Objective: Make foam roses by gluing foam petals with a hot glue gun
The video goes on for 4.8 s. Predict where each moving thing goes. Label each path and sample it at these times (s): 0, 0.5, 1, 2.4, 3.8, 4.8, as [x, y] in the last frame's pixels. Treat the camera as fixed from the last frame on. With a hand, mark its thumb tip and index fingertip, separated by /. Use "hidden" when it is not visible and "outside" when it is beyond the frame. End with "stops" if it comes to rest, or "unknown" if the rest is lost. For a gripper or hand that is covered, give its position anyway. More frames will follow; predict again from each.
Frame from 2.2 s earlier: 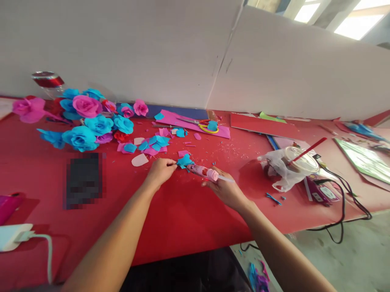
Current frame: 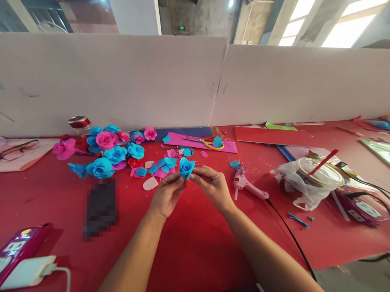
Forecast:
blue foam rose on a stem: [186, 168] [190, 167] [188, 168] [189, 180] [182, 165] [186, 167]
right hand: [190, 177]/[187, 173] [190, 178]/[189, 177] [186, 183]/[188, 173] [189, 185]/[186, 180] [239, 180]/[236, 175] unknown

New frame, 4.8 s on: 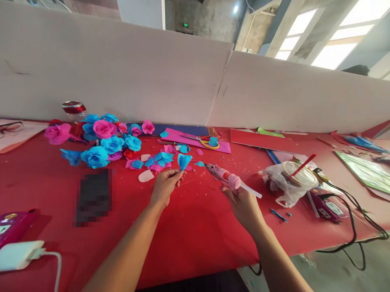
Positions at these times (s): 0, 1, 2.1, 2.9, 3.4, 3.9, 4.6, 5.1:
blue foam rose on a stem: [184, 161] [185, 159] [188, 162] [191, 164] [198, 179] [196, 177] [189, 159] [185, 162]
pink hot glue gun: hidden [227, 181] [207, 182] [235, 178] [238, 181] stops
left hand: [185, 170]/[185, 173] [181, 169]/[182, 170] [184, 171]/[185, 174] [185, 173]/[187, 175] [190, 183]/[192, 186] [188, 181]/[191, 183] [183, 169]/[184, 169] [187, 173]/[185, 174]

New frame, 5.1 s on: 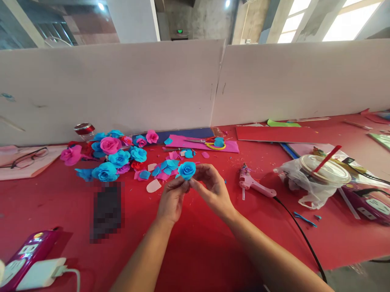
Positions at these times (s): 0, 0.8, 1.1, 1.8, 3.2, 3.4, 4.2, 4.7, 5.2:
blue foam rose on a stem: [187, 170] [193, 158] [192, 159] [180, 168] [182, 168] [190, 171] [189, 170] [198, 180] [200, 185]
pink hot glue gun: [251, 182] [251, 182] [251, 182] [251, 182] [251, 182] [251, 182] [251, 182] [251, 180] [221, 198]
left hand: [190, 182]/[189, 183] [188, 177]/[191, 178] [173, 172]/[170, 165] [184, 176]/[182, 173] [189, 177]/[190, 176] [195, 181]/[197, 181] [191, 181]/[191, 180] [194, 187]/[196, 190] [193, 191]/[196, 196]
right hand: [192, 182]/[196, 171] [195, 176]/[194, 178] [195, 177]/[194, 177] [190, 183]/[185, 183] [198, 181]/[194, 181] [199, 177]/[196, 178] [233, 185]/[228, 175] [258, 190]/[253, 181] [222, 209]/[228, 215]

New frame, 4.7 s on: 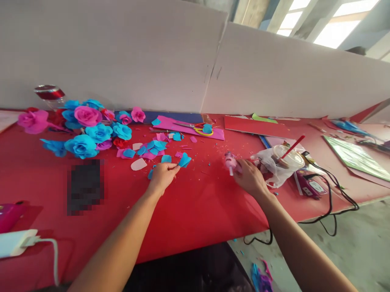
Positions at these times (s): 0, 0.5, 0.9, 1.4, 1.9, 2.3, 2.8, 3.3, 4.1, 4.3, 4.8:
blue foam rose on a stem: [185, 161] [186, 165] [186, 165] [182, 156] [173, 140] [179, 145] [181, 144] [176, 147] [176, 150] [180, 151] [175, 153]
pink hot glue gun: [232, 163] [204, 175] [201, 174] [222, 173] [236, 166] stops
left hand: [180, 166]/[182, 169] [179, 170]/[181, 175] [179, 170]/[182, 174] [177, 162]/[178, 164] [170, 152]/[170, 156] [175, 154]/[175, 157] [177, 155]/[177, 152] [177, 157]/[176, 154] [179, 160]/[178, 157] [181, 161]/[179, 156] [184, 162]/[183, 153]
right hand: [236, 171]/[233, 164] [205, 184]/[209, 189] [201, 181]/[202, 185] [226, 179]/[225, 175] [179, 150]/[178, 152] [181, 153]/[183, 155] [178, 157]/[184, 151] [179, 159]/[179, 157] [178, 159]/[179, 151] [180, 158]/[179, 155] [181, 160]/[179, 155]

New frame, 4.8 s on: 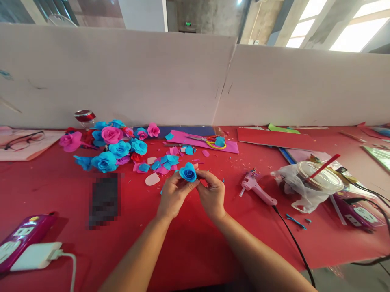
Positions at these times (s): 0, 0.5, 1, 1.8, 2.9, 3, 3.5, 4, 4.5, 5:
blue foam rose on a stem: [188, 172] [185, 173] [178, 188] [182, 183] [184, 170] [188, 173] [189, 174] [161, 156] [185, 162] [162, 157]
left hand: [198, 181]/[196, 171] [196, 181]/[193, 171] [201, 188]/[200, 173] [200, 186]/[202, 174] [188, 176]/[189, 175] [189, 178]/[191, 178] [191, 178]/[192, 178] [171, 166]/[168, 167] [188, 177]/[190, 174] [165, 164]/[169, 164]
right hand: [194, 179]/[192, 174] [193, 178]/[189, 179] [189, 183]/[183, 187] [189, 185]/[184, 188] [191, 177]/[190, 168] [188, 180]/[186, 173] [185, 181]/[184, 173] [213, 163]/[208, 171] [185, 182]/[184, 182] [190, 176]/[192, 183]

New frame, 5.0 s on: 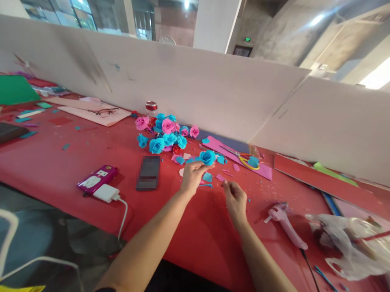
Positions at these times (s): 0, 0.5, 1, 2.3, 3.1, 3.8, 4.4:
blue foam rose on a stem: [208, 157] [182, 144] [181, 150] [167, 142] [178, 147] [183, 147] [181, 149]
left hand: [210, 164]/[211, 165] [181, 155]/[183, 156] [184, 157]/[186, 158] [172, 148]/[178, 155] [183, 152]/[189, 157] [187, 155]/[191, 161] [189, 155]/[193, 159]
right hand: [224, 182]/[221, 189] [210, 171]/[205, 164] [212, 147]/[208, 145] [206, 171]/[203, 164] [208, 162]/[208, 160] [210, 164]/[209, 164] [216, 161]/[213, 161]

